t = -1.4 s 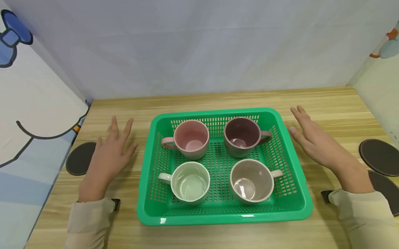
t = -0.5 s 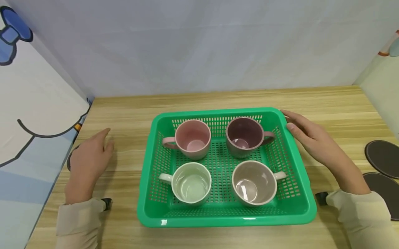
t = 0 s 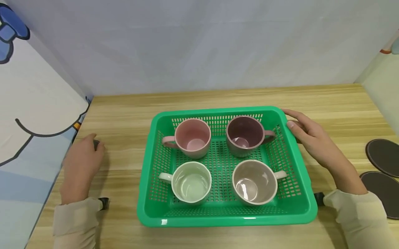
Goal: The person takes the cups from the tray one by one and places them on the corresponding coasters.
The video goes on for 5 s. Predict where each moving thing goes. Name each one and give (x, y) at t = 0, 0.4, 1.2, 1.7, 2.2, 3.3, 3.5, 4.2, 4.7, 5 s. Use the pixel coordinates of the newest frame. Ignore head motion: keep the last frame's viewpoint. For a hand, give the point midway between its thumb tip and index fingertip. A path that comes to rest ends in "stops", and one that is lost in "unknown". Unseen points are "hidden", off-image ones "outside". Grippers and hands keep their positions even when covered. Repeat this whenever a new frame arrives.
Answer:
round black coaster: (84, 155) (87, 154) (88, 154) (90, 150) (100, 142) (125, 124) (129, 121) (139, 114) stops
left hand: (103, 138) (97, 144) (99, 148) (101, 145) (111, 139) (136, 124) (140, 121) (149, 115) (151, 113) (151, 112)

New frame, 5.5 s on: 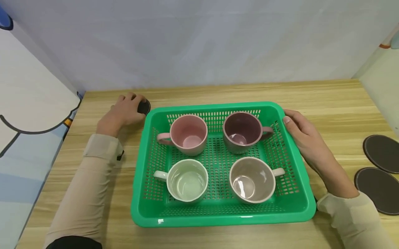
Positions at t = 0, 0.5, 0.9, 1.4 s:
round black coaster: (136, 109) (138, 106) (144, 104) (150, 101)
left hand: (145, 108) (148, 105) (155, 104) (162, 103)

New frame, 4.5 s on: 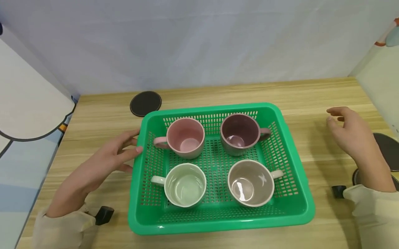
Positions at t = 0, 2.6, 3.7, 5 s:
round black coaster: (383, 151) (368, 145) (312, 126) (287, 113)
right hand: (320, 113) (347, 132) (295, 120) (266, 113)

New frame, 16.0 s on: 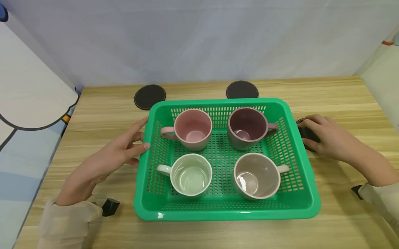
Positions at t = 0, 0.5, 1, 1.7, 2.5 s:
round black coaster: (310, 134) (305, 125) (301, 117) (294, 109) (291, 99)
right hand: (291, 134) (286, 126) (282, 118) (277, 108) (273, 99)

